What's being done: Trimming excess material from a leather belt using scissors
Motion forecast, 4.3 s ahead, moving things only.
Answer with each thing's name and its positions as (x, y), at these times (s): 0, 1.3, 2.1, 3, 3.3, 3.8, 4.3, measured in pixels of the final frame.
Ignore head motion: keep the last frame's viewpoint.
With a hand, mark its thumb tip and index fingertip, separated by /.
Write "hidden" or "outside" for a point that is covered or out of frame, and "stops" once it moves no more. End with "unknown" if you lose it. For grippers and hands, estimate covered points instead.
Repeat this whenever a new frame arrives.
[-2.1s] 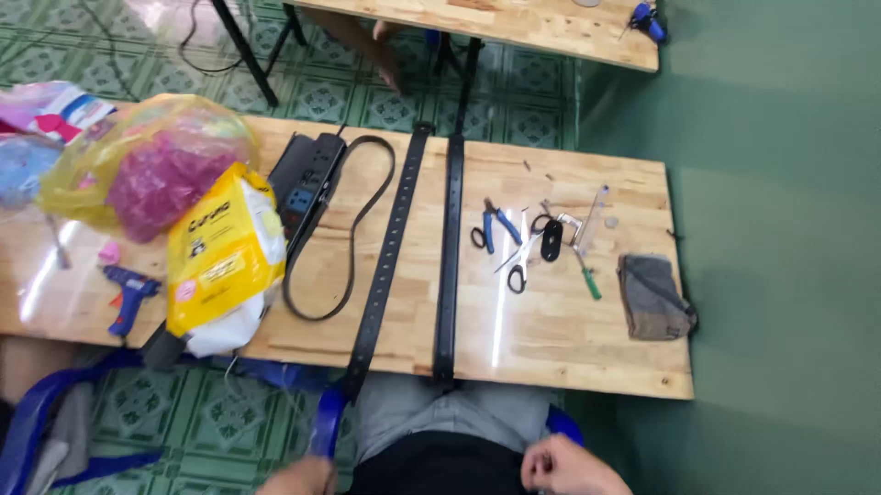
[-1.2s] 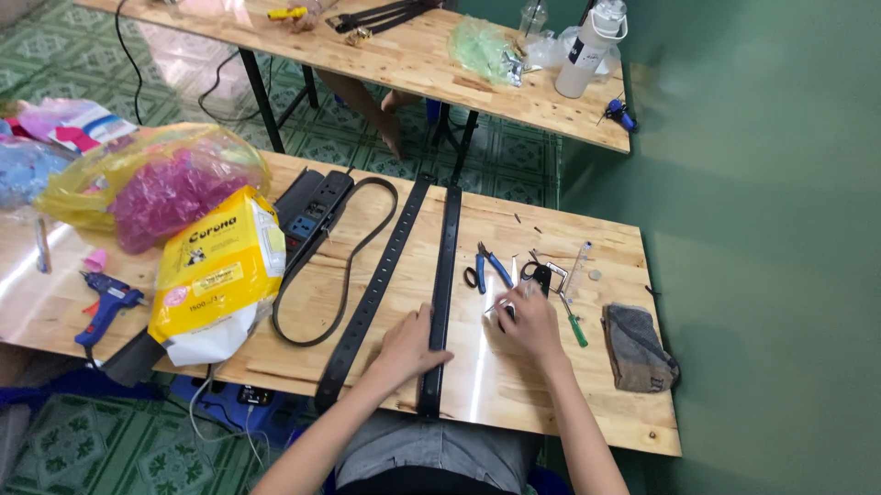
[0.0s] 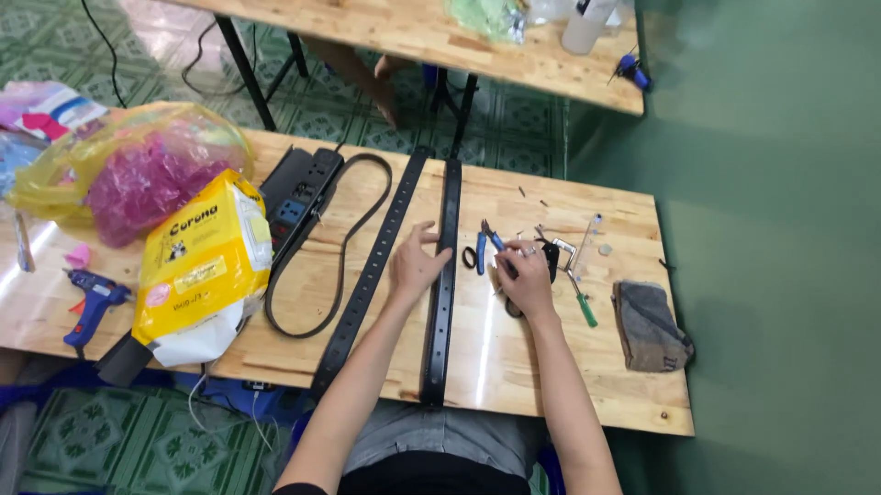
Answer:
black leather belt with small holes and tapered tip: (446, 268) (452, 269) (445, 257) (448, 244) (448, 233) stops
blue-handled cutting pliers: (489, 241) (504, 238) (503, 237) (502, 237) (502, 238) (497, 252) (490, 270)
left hand: (448, 253)/(434, 226) (454, 300)/(455, 262) (446, 248)/(420, 215) (453, 252)/(444, 221) (441, 232)/(443, 208) (439, 249)/(448, 235) (433, 246)/(450, 233)
right hand: (496, 259)/(499, 258) (496, 261)/(511, 250) (494, 263)/(508, 252) (494, 262)/(507, 252) (492, 265)/(506, 252) (493, 278)/(502, 252) (493, 287)/(486, 258)

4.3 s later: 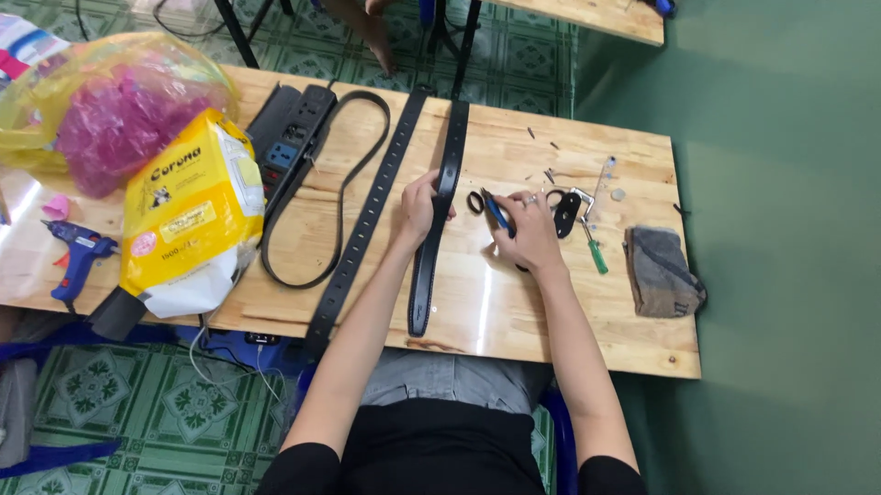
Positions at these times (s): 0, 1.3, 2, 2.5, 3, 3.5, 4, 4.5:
blue-handled cutting pliers: (498, 213) (509, 199) (498, 200) (504, 195) (491, 208) stops
left hand: (437, 188)/(455, 174) (436, 185)/(452, 174) (451, 170)/(454, 178) stops
right hand: (501, 231)/(494, 201) (510, 220)/(508, 183) (509, 215)/(501, 181) (507, 213)/(519, 171) (494, 224)/(502, 180) (501, 220)/(505, 176) (499, 221)/(499, 177) (501, 221)/(498, 181)

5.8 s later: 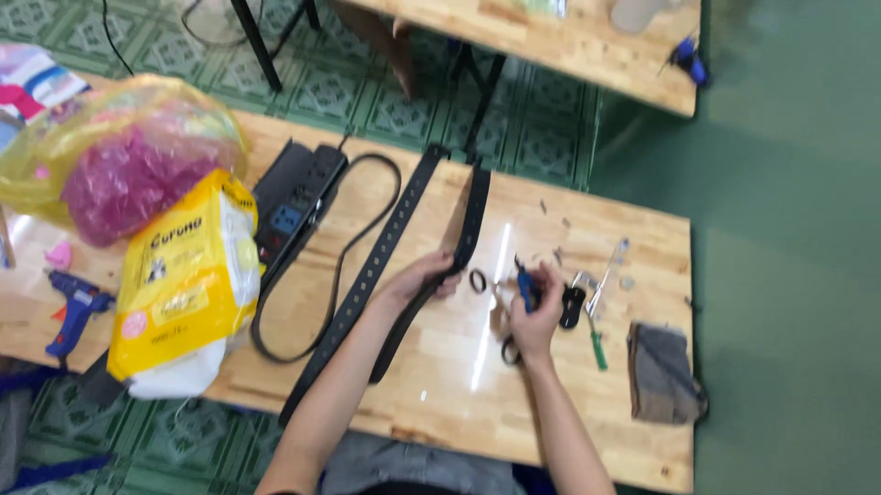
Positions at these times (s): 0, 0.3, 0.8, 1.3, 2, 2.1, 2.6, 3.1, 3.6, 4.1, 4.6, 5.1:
blue-handled cutting pliers: (526, 285) (521, 279) (511, 275) stops
black-handled scissors: (515, 337) (515, 337) (515, 337) (541, 319) (544, 341) (544, 341) (560, 292) (503, 267) (494, 275) stops
left hand: (457, 256)/(457, 258) (460, 251)/(462, 246) (455, 243)/(464, 247) (448, 247)/(457, 250) (448, 245)/(453, 249) (450, 245)/(452, 249) (451, 246)/(450, 252) (458, 245)/(460, 250) (455, 247)/(462, 242) (457, 251)/(460, 241) (460, 259)/(461, 243) (442, 234)/(463, 244)
right hand: (520, 300)/(543, 265) (516, 291)/(527, 258) (503, 279)/(510, 264) (503, 343)/(525, 329) (523, 363)/(545, 348) (531, 368)/(539, 358) (558, 305)/(558, 305) (505, 283)/(500, 276) (501, 292)/(495, 288) (499, 291)/(493, 286) (500, 293)/(496, 289) (493, 295)/(492, 289)

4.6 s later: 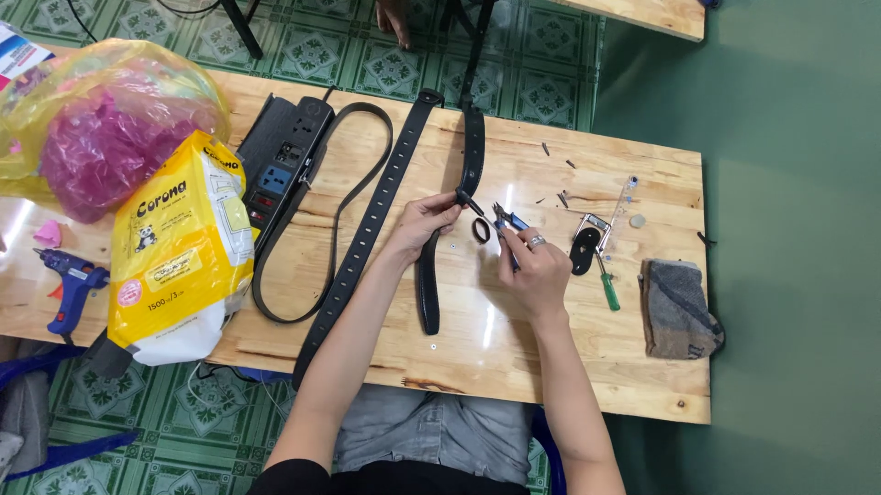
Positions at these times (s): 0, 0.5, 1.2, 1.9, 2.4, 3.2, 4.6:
black-handled scissors: (496, 227) (494, 224) (494, 228) (500, 232) (476, 218) stops
left hand: (462, 209)/(461, 193) (441, 184)/(463, 194) (453, 202)/(457, 199) (458, 205)/(460, 203) (448, 197)/(451, 196) (444, 194)/(447, 193) (441, 193)/(446, 194)
right hand: (505, 238)/(501, 235) (498, 243)/(497, 237) (504, 237)/(504, 237) (503, 242)/(517, 223) (516, 248)/(498, 236) (510, 233)/(505, 219) (516, 251)/(523, 199)

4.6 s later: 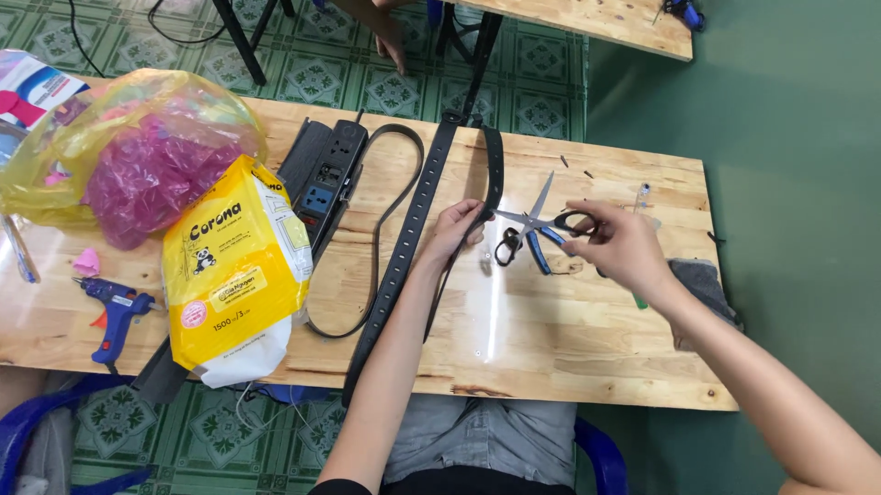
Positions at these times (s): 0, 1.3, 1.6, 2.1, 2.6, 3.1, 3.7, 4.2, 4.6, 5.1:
black-handled scissors: (530, 223) (535, 209) (529, 233) (519, 236) (529, 222) (529, 215) (538, 228) (599, 261) (605, 310) (724, 336)
right hand: (567, 252)/(571, 204) (575, 199)/(582, 204) (566, 236)/(562, 247) (554, 264)/(552, 242) (562, 233)/(558, 234) (578, 238)/(563, 214) (582, 231)/(587, 258) (647, 269)/(639, 291) (667, 307)/(640, 333) (776, 359)/(739, 344)

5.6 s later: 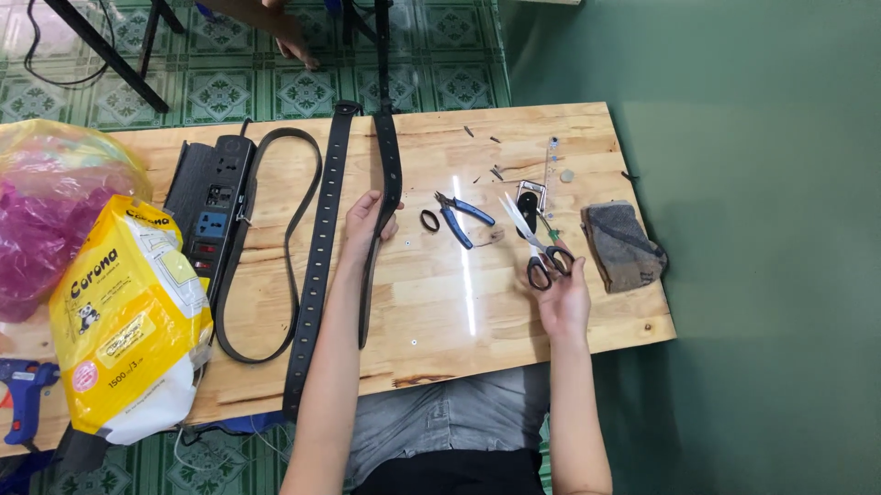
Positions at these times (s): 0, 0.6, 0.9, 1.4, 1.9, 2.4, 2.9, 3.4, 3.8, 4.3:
black leather belt with small holes and tapered tip: (390, 201) (392, 200) (392, 199) (402, 200) (408, 197) (405, 202) (396, 200) (427, 216) stops
black-handled scissors: (533, 241) (517, 241) (510, 243) stops
left hand: (385, 196)/(389, 197) (386, 198)/(387, 199) (386, 196)/(388, 198) (399, 197)/(398, 195) (404, 194)/(406, 196) (401, 192)/(406, 203) (392, 198)/(396, 200) (427, 217)/(429, 212) (429, 218)/(431, 215) (437, 225)/(429, 216)
right hand: (585, 254)/(558, 244) (518, 267)/(519, 244) (493, 275)/(501, 257) (418, 228)/(416, 214) (429, 219)/(426, 219) (434, 224)/(432, 224) (426, 222)/(431, 218) (440, 218)/(426, 203) (427, 231)/(430, 205) (432, 221)/(432, 208)

